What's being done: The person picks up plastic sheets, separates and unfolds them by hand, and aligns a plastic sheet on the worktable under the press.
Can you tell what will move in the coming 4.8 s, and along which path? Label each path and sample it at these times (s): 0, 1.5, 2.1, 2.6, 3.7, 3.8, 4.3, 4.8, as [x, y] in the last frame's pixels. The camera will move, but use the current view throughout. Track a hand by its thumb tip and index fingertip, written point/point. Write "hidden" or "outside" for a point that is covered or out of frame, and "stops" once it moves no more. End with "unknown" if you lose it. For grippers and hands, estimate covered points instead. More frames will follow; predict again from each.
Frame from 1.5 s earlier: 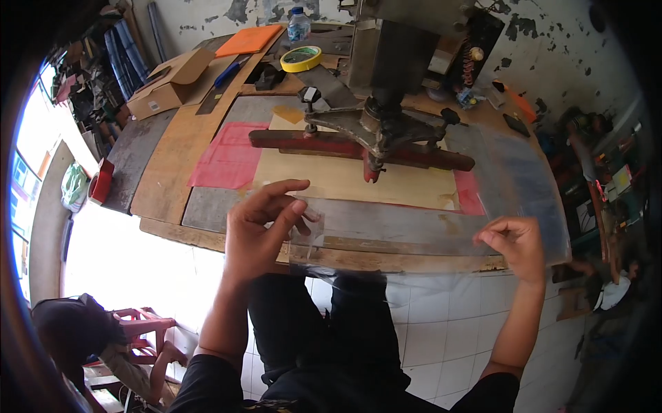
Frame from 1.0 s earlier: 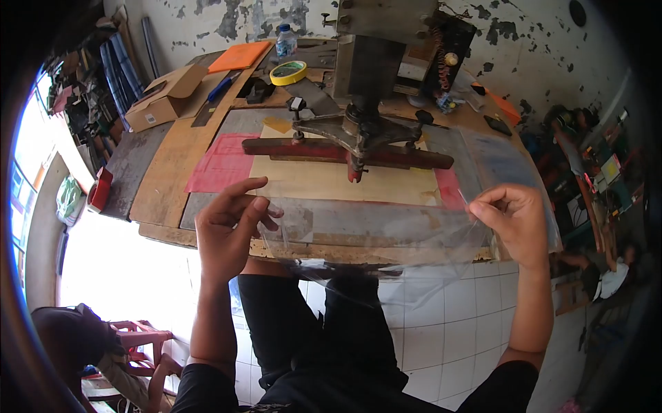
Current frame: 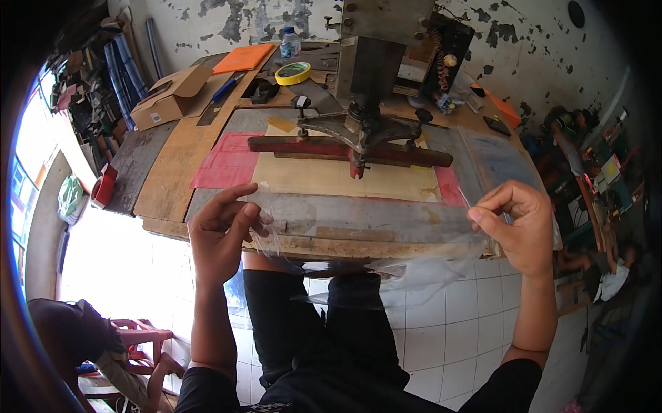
clear plastic sheet: [367, 246] [354, 233] [354, 216] [352, 213] [355, 216] stops
left hand: [252, 207]/[253, 188] [295, 183]/[295, 171] [296, 179]/[303, 168] [305, 189]/[304, 171] [304, 195]/[310, 174] stops
right hand: [472, 212]/[482, 214] [414, 184]/[424, 180] [412, 179]/[410, 173] [411, 187]/[407, 175] [411, 201]/[400, 181] stops

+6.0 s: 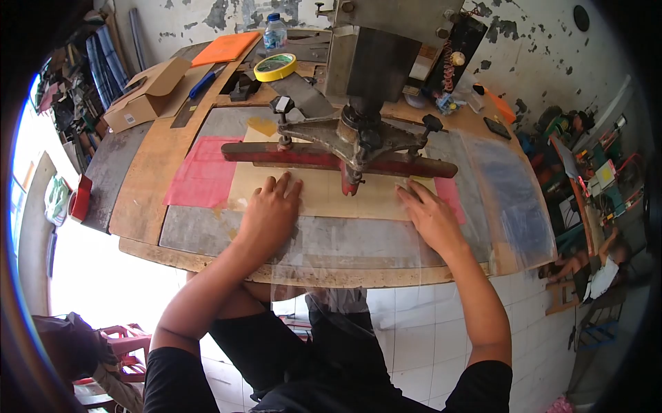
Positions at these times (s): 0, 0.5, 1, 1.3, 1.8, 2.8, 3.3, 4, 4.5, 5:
left hand: [294, 205]/[297, 183] [295, 204]/[295, 181] [292, 207]/[294, 182] [293, 207]/[294, 182] [292, 207]/[294, 182] [291, 205]/[295, 182] [290, 205]/[295, 182] [291, 224]/[292, 206] outside outside
right hand: [411, 209]/[401, 189] [411, 206]/[399, 187] [410, 206]/[398, 186] [411, 206]/[398, 187] [412, 205]/[399, 186] [412, 207]/[401, 187] [412, 206]/[402, 187] [412, 209]/[410, 192] [429, 226]/[432, 207] [429, 226]/[431, 209]

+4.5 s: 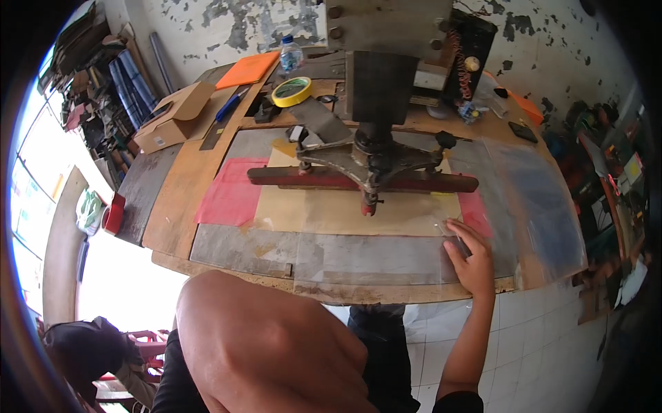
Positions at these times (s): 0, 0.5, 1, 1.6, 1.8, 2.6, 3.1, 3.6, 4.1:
left hand: outside outside outside outside/[259, 409] outside outside outside [311, 393]/outside [310, 402]/outside

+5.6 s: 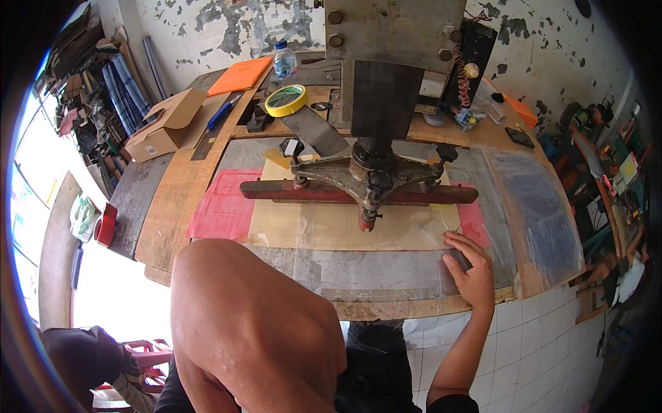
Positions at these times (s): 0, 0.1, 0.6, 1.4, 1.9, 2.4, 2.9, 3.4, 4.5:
clear plastic sheet: [369, 266] [369, 267] [371, 266] hidden hidden [369, 268] [357, 267] [351, 257] [354, 258]
left hand: outside outside outside [328, 319]/[332, 310] [327, 325]/[326, 321] [332, 293]/[335, 282] [314, 257]/[332, 245] [314, 257]/[334, 244] [331, 240]/[330, 235]

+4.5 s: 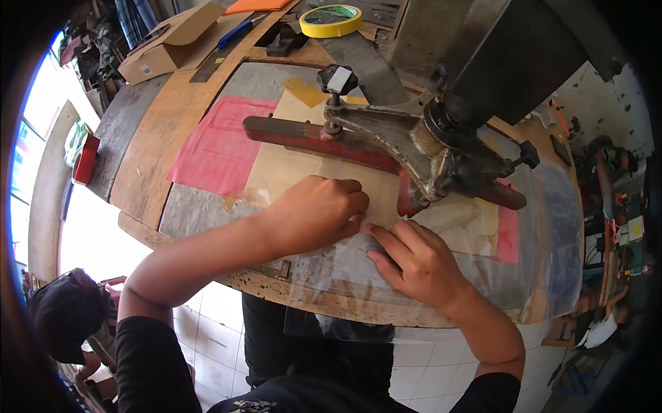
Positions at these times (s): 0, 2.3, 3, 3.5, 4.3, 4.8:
left hand: [357, 219]/[356, 211] [355, 220]/[351, 212] [349, 231]/[352, 223] [349, 241]/[349, 235] [353, 231]/[348, 224] [350, 235]/[350, 228]

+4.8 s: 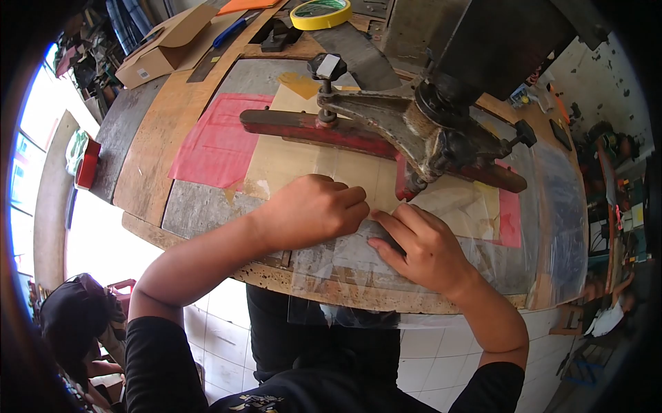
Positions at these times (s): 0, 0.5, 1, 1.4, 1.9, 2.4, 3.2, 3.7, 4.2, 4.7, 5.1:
left hand: [349, 221]/[349, 214] [349, 224]/[356, 215] [355, 212]/[351, 209] [357, 216]/[356, 207] [358, 213]/[356, 202] [345, 207]/[343, 192] [339, 199]/[338, 191] [336, 207]/[334, 200] [333, 212]/[334, 204] [335, 212]/[338, 205] [339, 215]/[338, 207]

